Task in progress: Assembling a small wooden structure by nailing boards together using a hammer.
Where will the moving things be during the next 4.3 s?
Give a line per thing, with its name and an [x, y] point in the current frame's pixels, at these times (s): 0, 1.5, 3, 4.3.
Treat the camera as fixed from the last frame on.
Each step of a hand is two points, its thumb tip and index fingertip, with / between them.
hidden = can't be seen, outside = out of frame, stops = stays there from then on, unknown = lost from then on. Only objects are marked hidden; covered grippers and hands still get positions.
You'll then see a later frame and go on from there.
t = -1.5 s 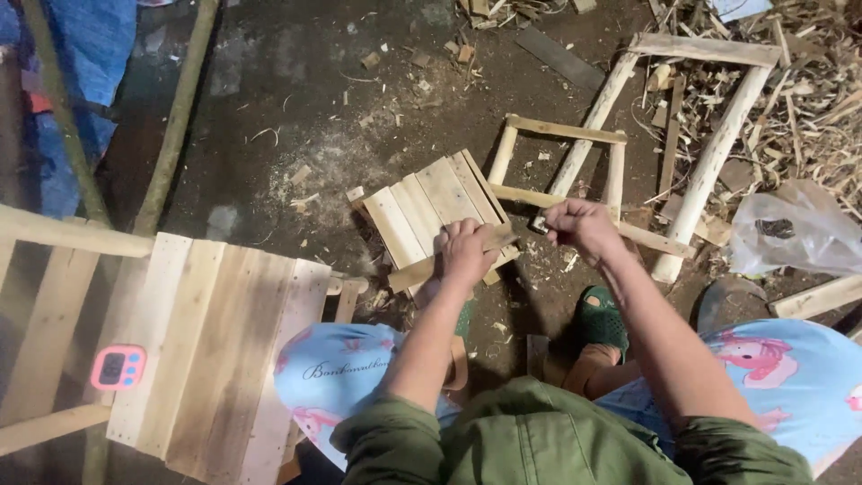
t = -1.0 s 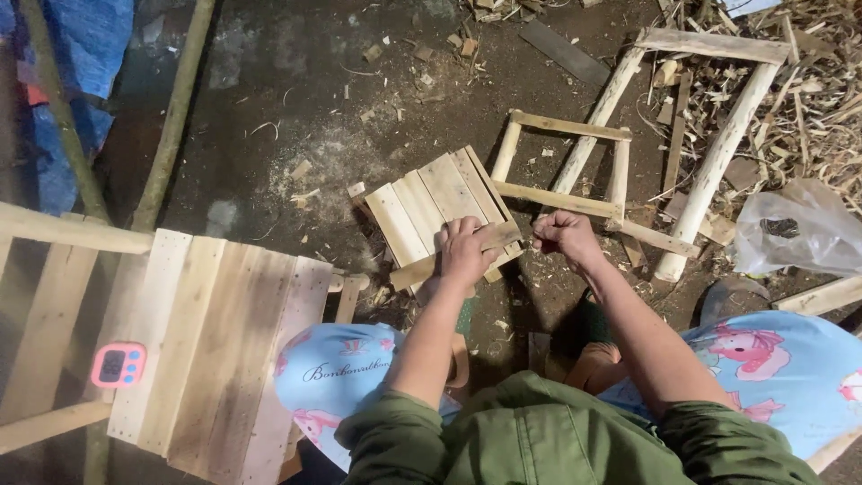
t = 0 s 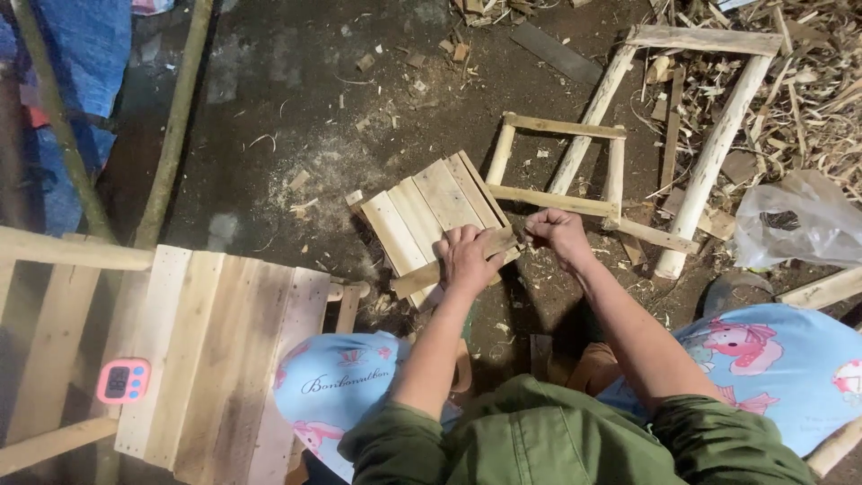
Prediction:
short wooden slat: [434, 273] [440, 274] [440, 277] [453, 282]
left hand: [504, 257]/[494, 232] [515, 243]/[512, 240] [512, 248]/[507, 230] [516, 245]/[511, 248]
right hand: [527, 226]/[529, 222] [523, 237]/[519, 234] [513, 237]/[515, 233] outside

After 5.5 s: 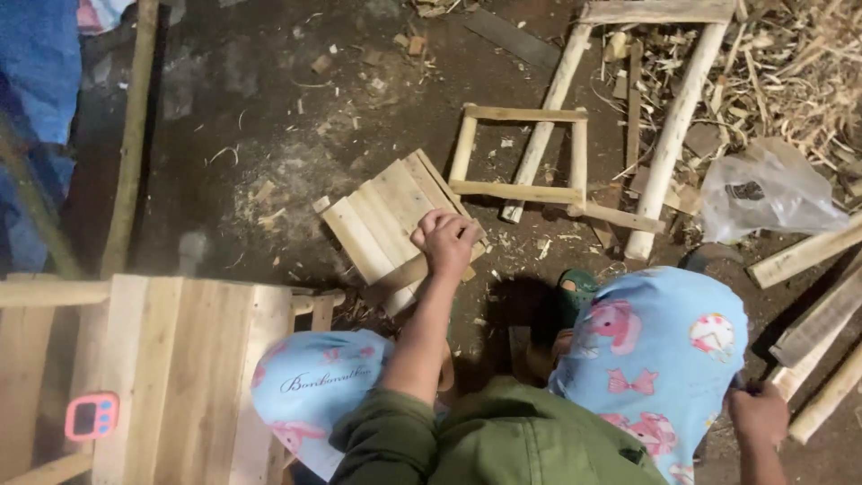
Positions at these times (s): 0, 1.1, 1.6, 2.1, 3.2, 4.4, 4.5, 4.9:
claw hammer: [739, 385] hidden [530, 231] [527, 234] [528, 235] [530, 229] [528, 229] [523, 233]
left hand: [478, 227]/[474, 231] [485, 217]/[481, 218] [484, 218]/[475, 220] [482, 219]/[477, 220] [486, 217]/[478, 218] [488, 220]/[479, 212] [488, 219]/[478, 210] [485, 228]/[473, 221]

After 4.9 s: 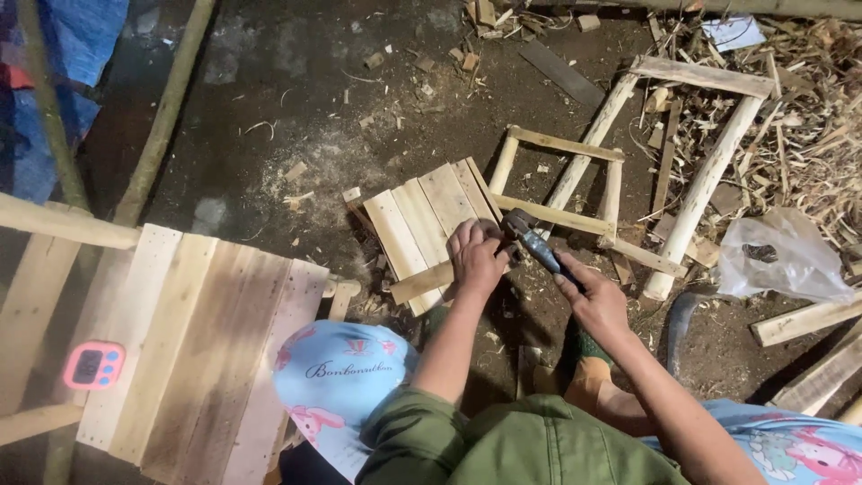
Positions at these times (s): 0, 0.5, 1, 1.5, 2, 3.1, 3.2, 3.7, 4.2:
claw hammer: [552, 264] [558, 256] [564, 257] [557, 262] [555, 256] [554, 258] [555, 256] [552, 262] [580, 252]
right hand: [556, 280]/[558, 256] [558, 274]/[560, 249] [564, 272]/[567, 244] [555, 276]/[561, 252] [556, 272]/[560, 246] [557, 278]/[558, 253] [560, 275]/[562, 249] [558, 280]/[559, 253] [581, 266]/[587, 238]

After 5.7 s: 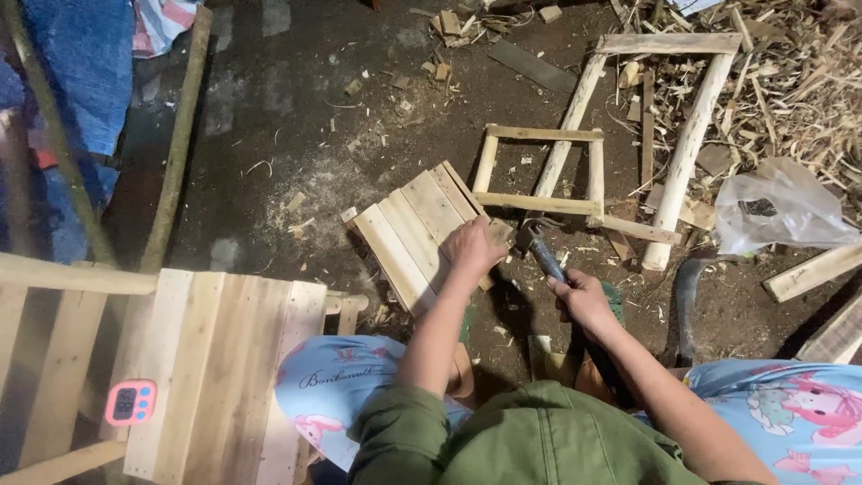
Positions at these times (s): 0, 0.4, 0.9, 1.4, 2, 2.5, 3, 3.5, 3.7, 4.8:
short wooden slat: [451, 264] [432, 277] [429, 279] [428, 280] [426, 284] [425, 284] [424, 288] [424, 287] [427, 286] [430, 293]
claw hammer: [556, 278] [555, 277] [551, 274] [557, 259] [518, 253] [513, 254] [516, 254] [558, 236] [557, 247] [593, 308]
left hand: [505, 251]/[487, 235] [495, 251]/[482, 223] [491, 256]/[480, 232] [493, 253]/[480, 231] [482, 260]/[475, 247] [483, 257]/[477, 247] [482, 261]/[474, 247] [492, 259]/[475, 235] [493, 260]/[477, 238] [486, 265]/[480, 241]
right hand: [552, 281]/[556, 290] [550, 281]/[554, 290] [548, 282]/[552, 290] [553, 265]/[555, 266] [517, 263]/[519, 233] [514, 266]/[512, 236] [516, 264]/[515, 238] [552, 239]/[560, 213] [549, 246]/[556, 220] [581, 309]/[591, 300]

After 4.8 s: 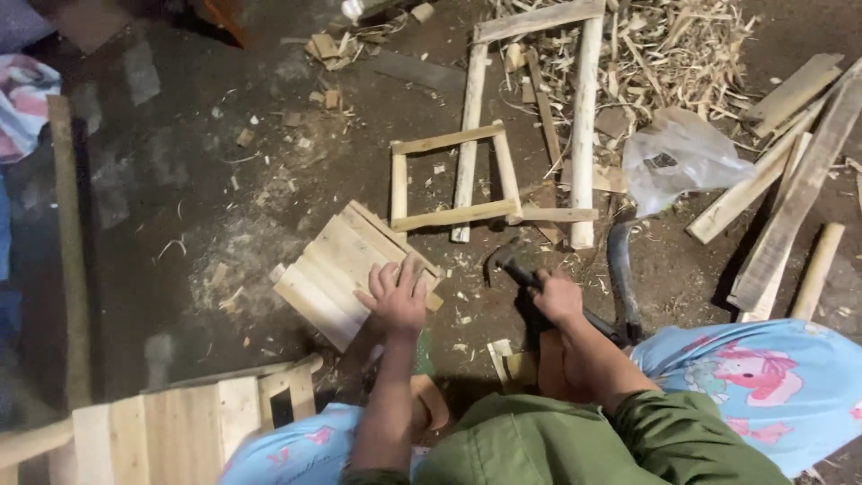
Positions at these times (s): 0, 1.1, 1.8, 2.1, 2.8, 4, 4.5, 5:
short wooden slat: [377, 325] [398, 289] [392, 296] [392, 301] [387, 318] stops
claw hammer: [541, 287] [525, 267] stops
left hand: [426, 279]/[414, 258] [426, 272]/[416, 252] [421, 281]/[409, 262] [421, 286]/[410, 265] [428, 297]/[399, 275] [479, 300]/[474, 296] [428, 275]/[425, 274] [424, 263]/[422, 260]
right hand: [531, 291]/[539, 279] [644, 195]/[648, 188] [653, 192]/[654, 199] [662, 190]/[664, 197] [635, 180]/[629, 179] [484, 310]/[486, 314] [465, 274]/[463, 273] [450, 271]/[441, 257]

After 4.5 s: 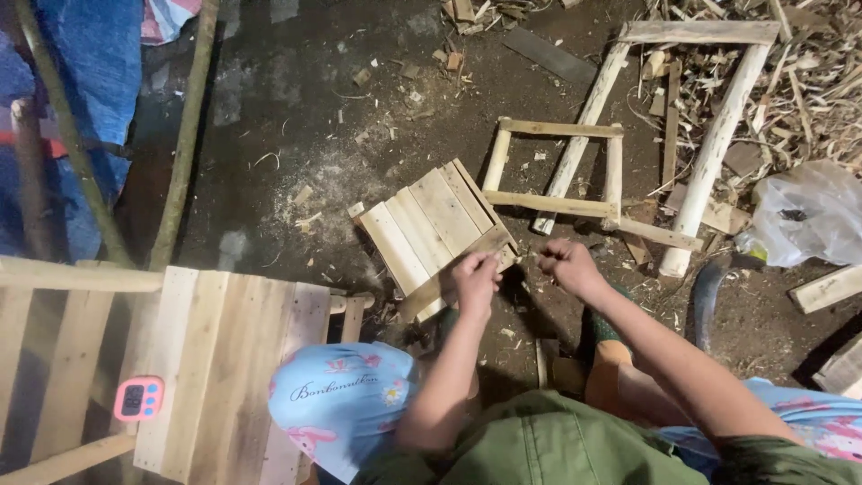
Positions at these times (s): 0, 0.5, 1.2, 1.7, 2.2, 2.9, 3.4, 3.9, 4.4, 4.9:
claw hammer: [599, 274] [599, 274] [599, 274] [599, 274] [599, 274] [599, 274] [599, 274] [599, 274] [609, 297] [609, 291]
right hand: [536, 263]/[534, 261] [519, 257]/[514, 242] [510, 248]/[512, 251] [520, 240]/[518, 240] [517, 241]/[518, 240] [511, 244]/[515, 241] [510, 244]/[512, 242] [543, 234]/[542, 233] [599, 306]/[615, 296] [609, 298]/[617, 292]

